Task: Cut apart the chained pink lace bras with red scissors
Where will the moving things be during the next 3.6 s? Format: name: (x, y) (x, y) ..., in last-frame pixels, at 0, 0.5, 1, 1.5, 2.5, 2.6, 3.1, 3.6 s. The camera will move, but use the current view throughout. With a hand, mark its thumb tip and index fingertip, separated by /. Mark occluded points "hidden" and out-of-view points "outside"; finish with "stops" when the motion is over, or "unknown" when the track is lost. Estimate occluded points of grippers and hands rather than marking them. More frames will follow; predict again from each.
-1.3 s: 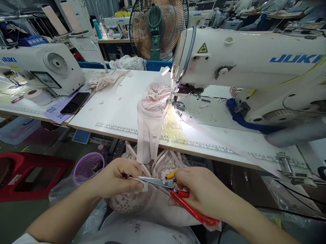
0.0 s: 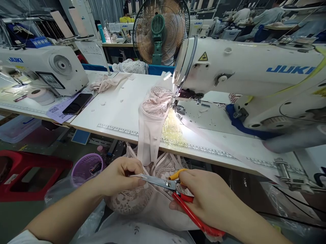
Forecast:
red and yellow handled scissors: (176, 188) (175, 189) (181, 184) (166, 195) (203, 201) (204, 198) (204, 194) (198, 192)
pink lace bra: (149, 202) (149, 203) (149, 202) (143, 200) (132, 191) (134, 190) (138, 188) (138, 189)
left hand: (146, 183)/(141, 189) (146, 183)/(142, 188) (145, 182)/(140, 188) (135, 175)/(135, 180) unknown
right hand: (169, 200)/(187, 194) (167, 198)/(188, 199) (168, 194)/(187, 194) (169, 201)/(178, 199) (193, 200)/(199, 205) (192, 197)/(199, 200) (192, 195)/(191, 191) (188, 193)/(193, 195)

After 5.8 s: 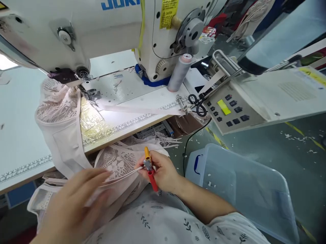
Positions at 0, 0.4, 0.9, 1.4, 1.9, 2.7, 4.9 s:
red and yellow handled scissors: (149, 166) (149, 157) (149, 156) (144, 158) (145, 161) (145, 162) (246, 137)
pink lace bra: (111, 201) (128, 180) (127, 172) (121, 173) (121, 174) (121, 175) (74, 224)
left hand: (105, 193)/(108, 180) (132, 165)/(133, 172) (123, 162)/(125, 167) (117, 161)/(117, 165) (118, 162)/(118, 166) (119, 162)/(118, 166) outside
right hand: (138, 172)/(142, 170) (137, 164)/(144, 161) (152, 158)/(151, 154) (146, 160)/(150, 158) (147, 169)/(151, 161) (154, 164)/(154, 162) (199, 138)/(202, 144)

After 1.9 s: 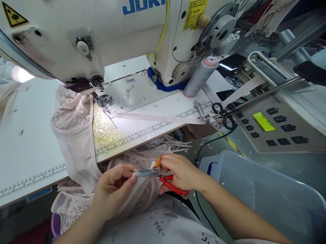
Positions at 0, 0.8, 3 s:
red and yellow handled scissors: (159, 174) (160, 174) (317, 172)
pink lace bra: (138, 193) (137, 194) outside
left hand: (134, 177)/(134, 183) (135, 177)/(134, 183) outside
right hand: (162, 182)/(167, 174) (169, 177)/(171, 177) (237, 162)/(238, 168)

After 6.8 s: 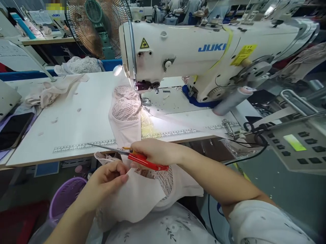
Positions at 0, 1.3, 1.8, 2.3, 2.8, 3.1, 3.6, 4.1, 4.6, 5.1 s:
red and yellow handled scissors: (131, 155) (139, 154) (149, 190) (146, 189) (154, 182) (200, 169) (195, 160) (161, 184) (165, 183) (167, 184)
pink lace bra: (133, 197) (130, 198) (126, 205) (124, 206) (146, 224) (149, 199) (145, 205) (143, 207) (138, 208) (137, 205)
left hand: (127, 174)/(122, 180) (125, 173)/(127, 177) (125, 176)/(123, 185) (125, 175)/(121, 185) (141, 199)/(140, 187) (129, 191)/(135, 185) (131, 196)/(134, 201) (123, 192)/(131, 194) (100, 208)/(107, 213) (111, 188)/(110, 194)
right hand: (134, 168)/(141, 160) (133, 171)/(138, 160) (150, 211)/(166, 204) (141, 207)/(158, 202) (145, 203)/(150, 198) (179, 173)/(185, 180) (184, 162)/(183, 158) (153, 193)/(163, 188) (157, 189)/(166, 187) (160, 191)/(171, 188)

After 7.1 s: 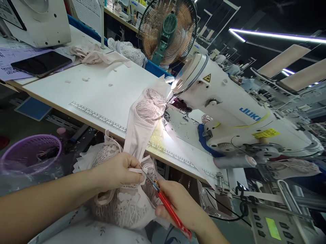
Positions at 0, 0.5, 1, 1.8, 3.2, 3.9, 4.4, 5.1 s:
red and yellow handled scissors: (158, 190) (157, 191) (160, 182) (162, 184) (153, 176) (163, 184) (161, 186) (162, 188)
pink lace bra: (131, 203) (131, 203) (131, 203) (132, 210) (130, 204) (134, 205) stops
left hand: (146, 179)/(141, 182) (146, 178)/(141, 180) (142, 174)/(133, 178) (139, 179)/(126, 182) (139, 175)/(135, 177) (140, 180)/(139, 184) (138, 185)/(135, 190) (140, 185)/(136, 191)
right hand: (150, 212)/(166, 201) (148, 207)/(165, 203) (151, 189)/(161, 197) (154, 195)/(174, 191) (137, 187)/(146, 183) (156, 193)/(175, 193) (154, 202)/(171, 194) (153, 204)/(173, 199)

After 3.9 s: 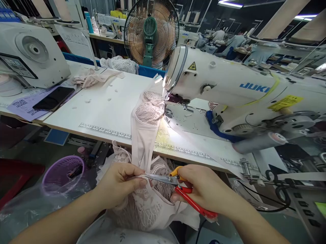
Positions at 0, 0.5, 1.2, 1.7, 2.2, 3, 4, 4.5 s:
red and yellow handled scissors: (176, 182) (174, 185) (176, 187) (176, 188) (176, 186) (168, 196) (209, 194) (226, 213)
pink lace bra: (147, 207) (148, 208) (149, 208) (148, 208) (149, 209) (141, 204) (129, 196) (148, 214)
left hand: (148, 182)/(149, 186) (148, 187)/(147, 193) (149, 187)/(148, 193) (148, 186)/(147, 193) (150, 185)/(146, 187) (131, 175)/(131, 178) unknown
right hand: (171, 193)/(190, 190) (169, 202)/(186, 191) (169, 204)/(189, 197) (170, 198)/(191, 197) (172, 199)/(186, 192) (157, 203)/(170, 199) (193, 194)/(197, 194) (203, 216)/(206, 209)

